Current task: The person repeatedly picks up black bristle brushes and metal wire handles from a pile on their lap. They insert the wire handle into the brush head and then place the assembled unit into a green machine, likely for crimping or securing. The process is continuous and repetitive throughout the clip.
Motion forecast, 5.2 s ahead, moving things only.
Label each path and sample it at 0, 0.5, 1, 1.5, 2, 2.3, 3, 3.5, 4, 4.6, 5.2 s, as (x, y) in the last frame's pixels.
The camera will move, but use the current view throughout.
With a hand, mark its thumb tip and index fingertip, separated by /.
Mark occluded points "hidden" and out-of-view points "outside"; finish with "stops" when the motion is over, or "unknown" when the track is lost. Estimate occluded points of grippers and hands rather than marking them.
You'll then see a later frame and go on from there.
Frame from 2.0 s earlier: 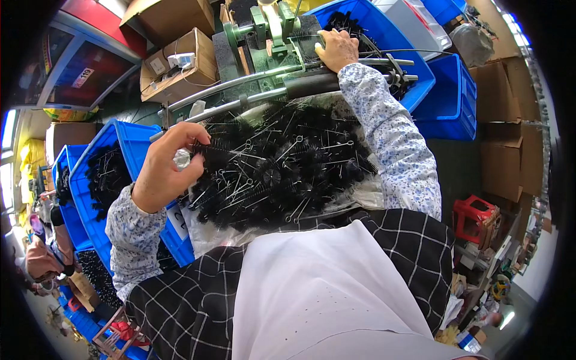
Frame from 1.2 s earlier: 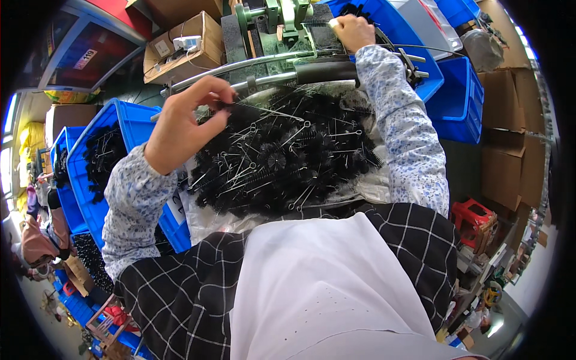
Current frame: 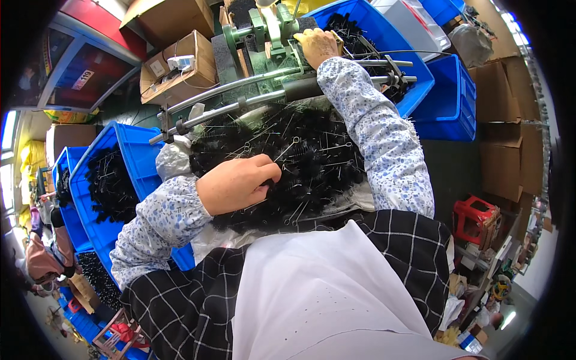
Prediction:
black bristle brush with wire handle: (295, 42) (300, 41) (276, 44) (313, 37) hidden hidden hidden hidden hidden hidden hidden
black bristle brush with wire handle: (273, 167) (235, 163) (238, 148) (253, 128) (275, 80) (300, 42) (292, 40) (284, 41) (303, 39) hidden hidden
black bristle brush with wire handle: hidden hidden (263, 169) (263, 169) (263, 169) (263, 169) (261, 145) (240, 138) (246, 120) (283, 85) (300, 40)
sliding machine carriage with black grip: (308, 88) (308, 88) (269, 96) (308, 89) (308, 89) (308, 89) (308, 89) (285, 93) (311, 88) stops
left hand: (265, 190)/(271, 181) (231, 173)/(240, 157) (231, 158)/(236, 139) (237, 135)/(240, 120) (271, 93)/(266, 74) (270, 175)/(276, 152) (260, 158)/(261, 139) (243, 149)/(246, 132) (234, 129)/(247, 107) (282, 94)/(282, 76) (257, 175)/(265, 166)
right hand: (301, 41)/(299, 39) (307, 45)/(313, 33) (285, 50)/(287, 46) (327, 32)/(323, 29) (280, 90)/(272, 81) (308, 44)/(305, 42) (300, 43)/(296, 34) (295, 50)/(298, 45) (316, 44)/(319, 38) (289, 78)/(280, 84) (311, 40)/(305, 33)

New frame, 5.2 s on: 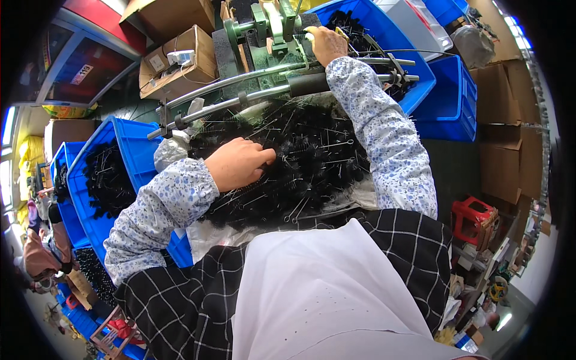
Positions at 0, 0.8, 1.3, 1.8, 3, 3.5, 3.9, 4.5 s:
black bristle brush with wire handle: (302, 36) (308, 37) (278, 39) (312, 33) hidden hidden hidden hidden
black bristle brush with wire handle: (269, 164) (238, 135) (248, 120) (257, 115) (311, 43) (299, 36) (302, 35) (279, 40)
black bristle brush with wire handle: hidden hidden hidden hidden (277, 158) (250, 145) (254, 140) (249, 120)
sliding machine carriage with black grip: (314, 84) (314, 84) (277, 91) (314, 84) (314, 84) (314, 84) (314, 84) (278, 90)
left hand: (257, 172)/(265, 162) (233, 147)/(234, 136) (238, 133)/(241, 119) (246, 126)/(248, 113) (277, 168)/(281, 151) (253, 154)/(251, 136) (253, 151)/(252, 128) (240, 126)/(237, 105)
right hand: (313, 36)/(308, 29) (322, 40)/(325, 32) (288, 45)/(291, 40) (328, 30)/(324, 27) (325, 44)/(317, 38) (308, 38)/(303, 31) (311, 41)/(312, 30) (288, 47)/(292, 41)

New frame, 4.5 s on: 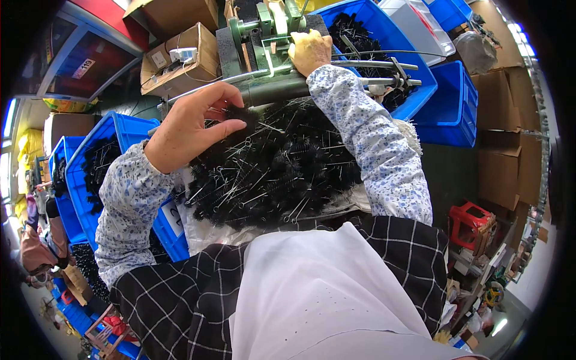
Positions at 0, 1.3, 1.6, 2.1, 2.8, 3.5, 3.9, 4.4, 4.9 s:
black bristle brush with wire handle: (248, 119) (305, 37) (302, 37) (309, 35) (314, 35) hidden hidden hidden hidden
black bristle brush with wire handle: hidden (282, 161) (275, 159) (247, 134) (263, 108) (288, 75) (304, 36) (301, 34) (291, 38)
black bristle brush with wire handle: hidden hidden hidden hidden hidden hidden (285, 161) (275, 160) (252, 126)
sliding machine carriage with black grip: (279, 90) (312, 85) (312, 85) (312, 85) (316, 85) (316, 85) (316, 85) (316, 85) (292, 88)
left hand: (239, 125)/(237, 103) (273, 171)/(287, 156) (266, 167)/(277, 156) (245, 143)/(251, 125) (251, 115)/(261, 99) (277, 96)/(278, 64) (277, 167)/(291, 158) (266, 166)/(277, 157) (251, 137)/(253, 122)
right hand: (291, 47)/(294, 42) (315, 41)/(313, 36) (313, 39)/(307, 35) (317, 46)/(320, 35) (329, 33)/(327, 28) (300, 73)/(293, 66) (315, 40)/(311, 35) (313, 37)/(307, 31) (302, 46)/(306, 40)

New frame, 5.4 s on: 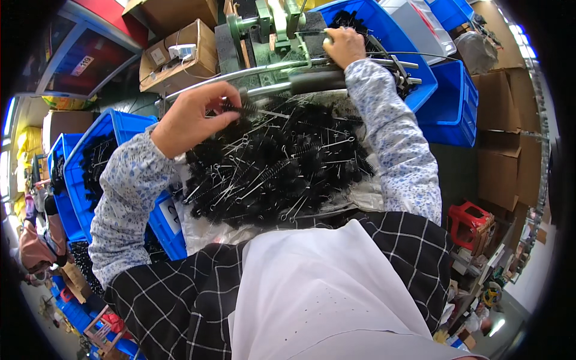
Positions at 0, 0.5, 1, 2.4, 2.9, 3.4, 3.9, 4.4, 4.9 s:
black bristle brush with wire handle: (249, 110) (289, 85) (308, 38) (287, 35) hidden hidden hidden hidden hidden
black bristle brush with wire handle: hidden hidden (282, 169) (250, 108) (277, 88) (312, 39) (307, 34) stops
black bristle brush with wire handle: hidden hidden hidden hidden hidden hidden (272, 148) (243, 122) (246, 122)
sliding machine carriage with black grip: (319, 82) (318, 81) (318, 81) (287, 84) (315, 82) stops
left hand: (232, 116)/(235, 105) (274, 93)/(276, 80) (280, 183)/(286, 157) (251, 125)/(254, 99) (271, 101)/(271, 84) (272, 126)/(273, 105) (264, 155)/(268, 142) (242, 128)/(240, 110) (250, 132)/(247, 112)
right hand: (322, 39)/(325, 32) (334, 47)/(330, 35) (320, 39)/(317, 34) (300, 42)/(303, 38) (356, 23)/(355, 17) (320, 46)/(317, 40) (316, 38)/(314, 32) stops

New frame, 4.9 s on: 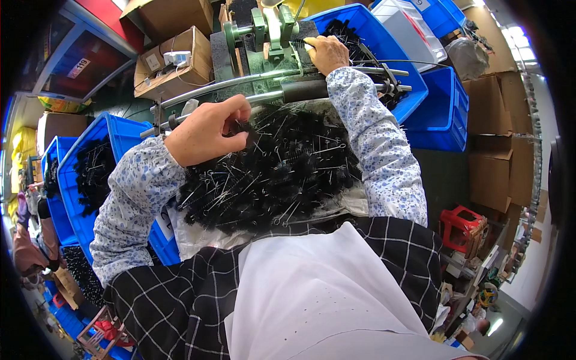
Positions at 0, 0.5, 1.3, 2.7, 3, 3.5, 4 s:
black bristle brush with wire handle: (241, 129) (235, 127) (254, 107) (291, 42) (300, 40) (287, 43) hidden
black bristle brush with wire handle: hidden hidden hidden hidden (233, 129) (229, 109) (257, 101)
sliding machine carriage with black grip: (308, 90) (307, 91) (303, 92) (303, 92) (303, 92) (285, 92) (307, 91)
left hand: (245, 138)/(242, 119) (228, 128)/(231, 110) (245, 112)/(243, 95) (252, 160)/(250, 152) (237, 132)/(231, 117) (226, 112)/(224, 97) (250, 108)/(253, 93)
right hand: (309, 47)/(305, 40) (314, 52)/(319, 43) (324, 39)/(322, 38) (302, 44)/(298, 35) (313, 50)/(316, 39) (300, 50)/(303, 44) (347, 33)/(343, 29)

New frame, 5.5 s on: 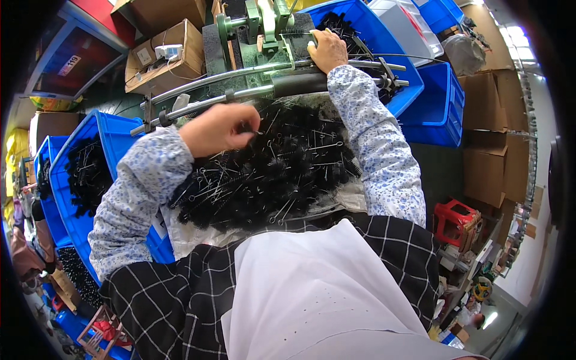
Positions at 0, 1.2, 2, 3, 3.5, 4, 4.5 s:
black bristle brush with wire handle: (248, 128) (274, 65) (291, 37) (273, 37) (298, 35) hidden hidden
black bristle brush with wire handle: hidden hidden (262, 152) (229, 106) (241, 98) (270, 74) (293, 35)
sliding machine carriage with black grip: (301, 85) (301, 85) (301, 85) (269, 89) (302, 84) stops
left hand: (247, 138)/(252, 127) (264, 76)/(262, 61) (259, 162)/(261, 151) (230, 118)/(228, 100) (230, 103)/(233, 88) (268, 85)/(267, 73) (241, 157)/(250, 142)
right hand: (306, 43)/(311, 34) (309, 46)/(309, 37) (301, 39)/(296, 32) (283, 44)/(286, 39) (316, 35)/(316, 30) (310, 54)/(306, 45) (304, 39)/(301, 34)

